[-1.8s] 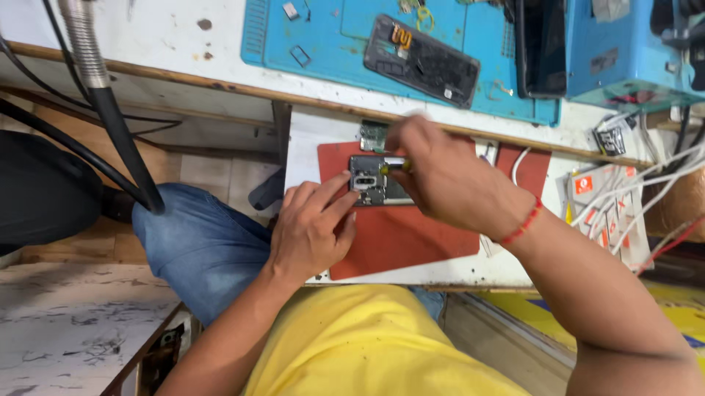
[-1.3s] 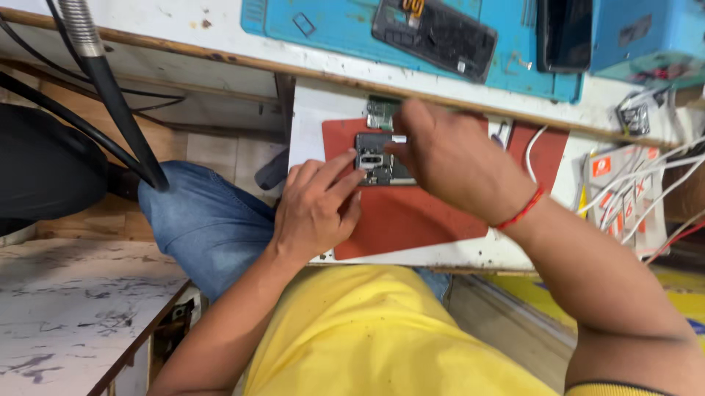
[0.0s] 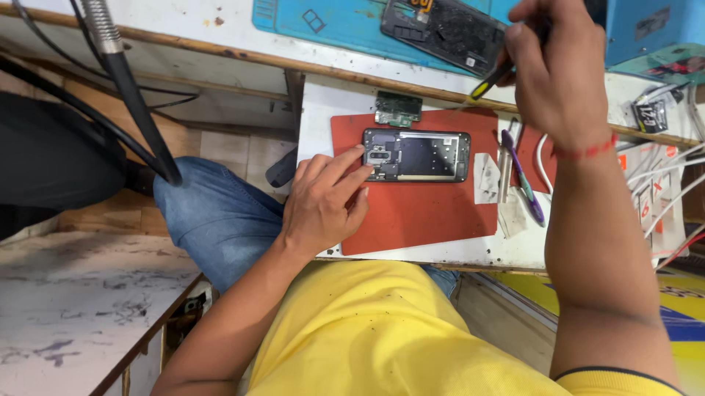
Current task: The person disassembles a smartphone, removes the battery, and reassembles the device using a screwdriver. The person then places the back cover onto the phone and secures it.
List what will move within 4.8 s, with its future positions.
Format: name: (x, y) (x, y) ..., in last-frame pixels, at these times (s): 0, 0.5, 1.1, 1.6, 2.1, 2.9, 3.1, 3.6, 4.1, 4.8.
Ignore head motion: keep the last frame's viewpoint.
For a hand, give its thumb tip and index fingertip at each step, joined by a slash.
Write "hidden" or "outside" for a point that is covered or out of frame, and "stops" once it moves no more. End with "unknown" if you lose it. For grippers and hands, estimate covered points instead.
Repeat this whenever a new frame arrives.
yellow and black screwdriver: (495, 77) hidden hidden hidden hidden outside outside outside hidden hidden
right hand: (507, 31)/(508, 25) (455, 21)/(451, 14) (444, 28)/(433, 23) (439, 26)/(439, 18) (449, 19)/(449, 15) (438, 26)/(454, 19) (448, 24)/(452, 21) (466, 12)/(467, 13) (397, 172)/(401, 167) (399, 151)/(401, 148)

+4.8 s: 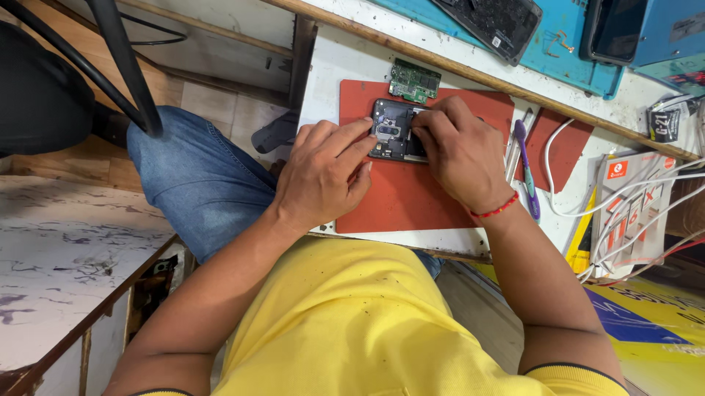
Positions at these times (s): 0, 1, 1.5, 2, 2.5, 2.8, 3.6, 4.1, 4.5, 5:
yellow and black screwdriver: hidden hidden (486, 104) (481, 106) (441, 193) (419, 241) (421, 245) (476, 115) (483, 104) (479, 108)
left hand: (364, 166)/(373, 140) (368, 162)/(375, 138) (366, 164)/(371, 139) (365, 164)/(370, 139) (364, 168)/(371, 143) (366, 244)/(371, 219) (362, 294)/(364, 271) (381, 175)/(387, 151) (392, 160)/(399, 134) (393, 159)/(400, 133)
right hand: (416, 128)/(418, 126) (444, 133)/(447, 130) (397, 121)/(393, 112) (402, 132)/(387, 116) (410, 126)/(394, 103) (423, 241)/(445, 236) (411, 268)/(439, 240) (452, 131)/(508, 116) (453, 115)/(516, 101) (451, 118)/(511, 103)

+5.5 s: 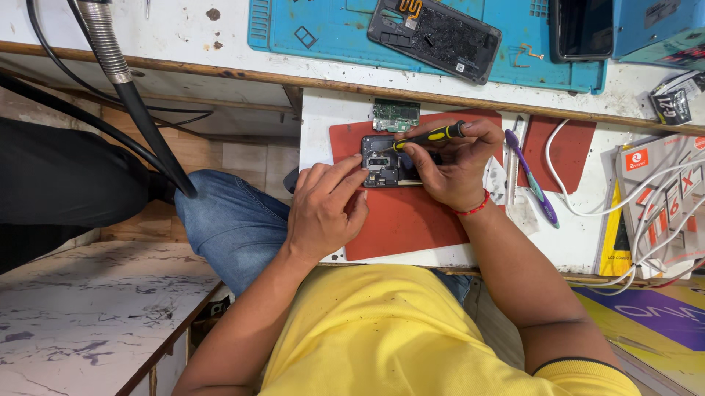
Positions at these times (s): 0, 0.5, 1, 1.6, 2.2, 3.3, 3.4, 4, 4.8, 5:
yellow and black screwdriver: (431, 136) (413, 148) (396, 130) hidden hidden (391, 141) (392, 141) (397, 138) (520, 42) (551, 17)
right hand: (412, 147)/(455, 130) (396, 158)/(431, 147) (373, 149)/(414, 130) (385, 153)/(391, 135) (383, 147)/(389, 125) (389, 148)/(392, 130) (390, 148)/(395, 130) (391, 140)/(400, 119) (437, 30)/(434, 24) (434, 33)/(430, 28)

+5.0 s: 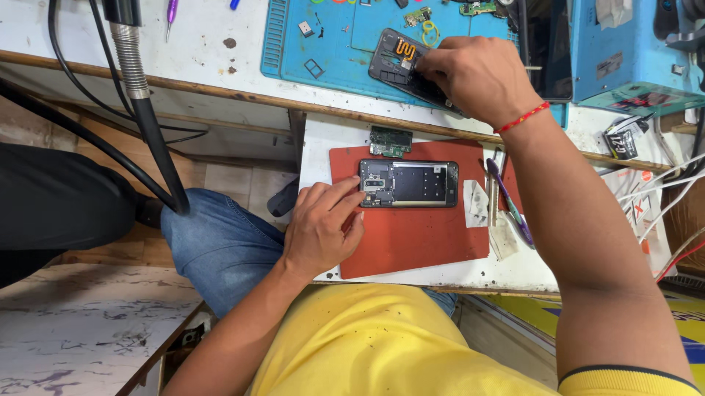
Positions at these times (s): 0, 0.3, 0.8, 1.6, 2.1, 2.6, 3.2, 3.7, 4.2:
yellow and black screwdriver: (529, 68) (528, 53) (525, 59) (518, 195) (487, 214) hidden hidden (435, 241) hidden
left hand: (359, 217)/(362, 195) (359, 216)/(362, 195) (358, 215)/(361, 194) (362, 217)/(364, 201) (357, 215)/(360, 200) (356, 216)/(358, 200) (344, 217)/(354, 205) stops
right hand: (428, 74)/(424, 70) (433, 76)/(430, 76) (433, 74)/(444, 68) (495, 187)/(503, 190) (470, 201)/(476, 201) (461, 178)/(463, 176) (417, 229)/(411, 225) (368, 245)/(368, 241) (392, 225)/(392, 223)

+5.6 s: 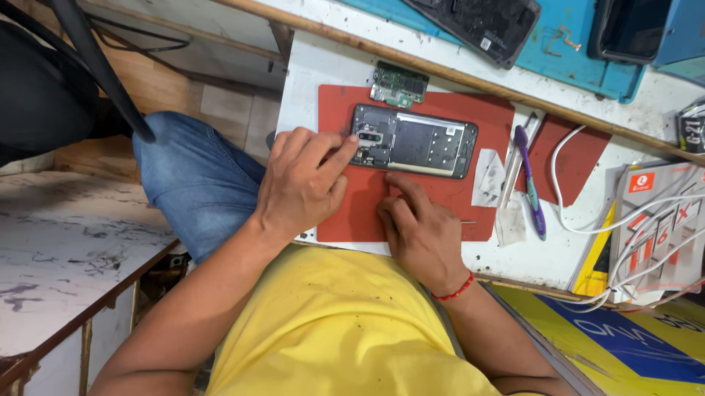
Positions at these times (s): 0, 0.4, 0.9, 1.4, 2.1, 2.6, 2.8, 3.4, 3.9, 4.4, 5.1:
yellow and black screwdriver: (464, 222) (467, 218) (464, 215) (465, 215) (464, 225) (466, 223) (465, 225) (482, 235) (521, 135) hidden hidden
black phone back cover: (485, 24) (485, 24) (485, 24) (485, 24) (485, 24) (485, 24) (485, 24) hidden hidden (469, 13) (479, 60)
left hand: (337, 168)/(353, 140) (341, 170)/(356, 152) (346, 176)/(352, 164) (352, 181)/(367, 164) (453, 2)/outside (453, 14)/(442, 0) (455, 24)/(442, 12) (382, 199)/(390, 191) (331, 152)/(328, 145) (327, 154)/(322, 145) (416, 78)/(415, 44)
right hand: (383, 212)/(386, 208) (383, 207)/(384, 202) (380, 202)/(384, 197) (379, 204)/(380, 200) (377, 210)/(381, 206) (378, 211)/(381, 207) (380, 210)/(383, 205) (409, 202)/(404, 193) (483, 126)/(508, 113) (487, 64)/outside (496, 118)/(549, 35)

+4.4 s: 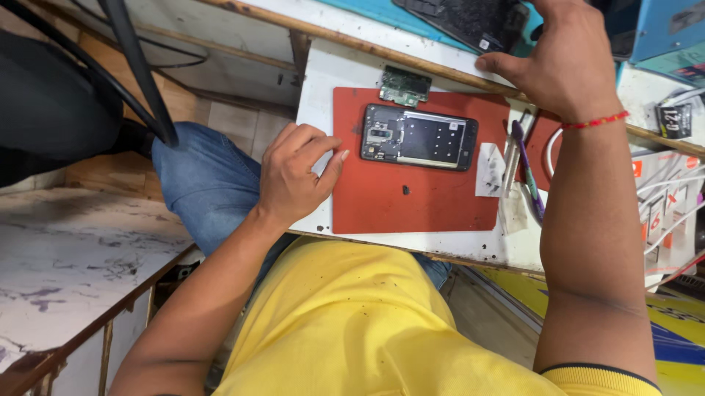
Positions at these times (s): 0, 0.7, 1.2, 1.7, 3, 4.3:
black phone back cover: (468, 20) (480, 61) (479, 77) (484, 68) (445, 131) (470, 102)
left hand: (341, 152)/(337, 144) (422, 80)/(421, 49) (399, 60)/(401, 61) outside (388, 138)/(391, 129) (408, 123)/(407, 114)
right hand: (486, 66)/(514, 2) (495, 115)/(540, 38) (493, 130)/(541, 65) (501, 113)/(552, 58) (414, 134)/(415, 124) (434, 113)/(446, 100)

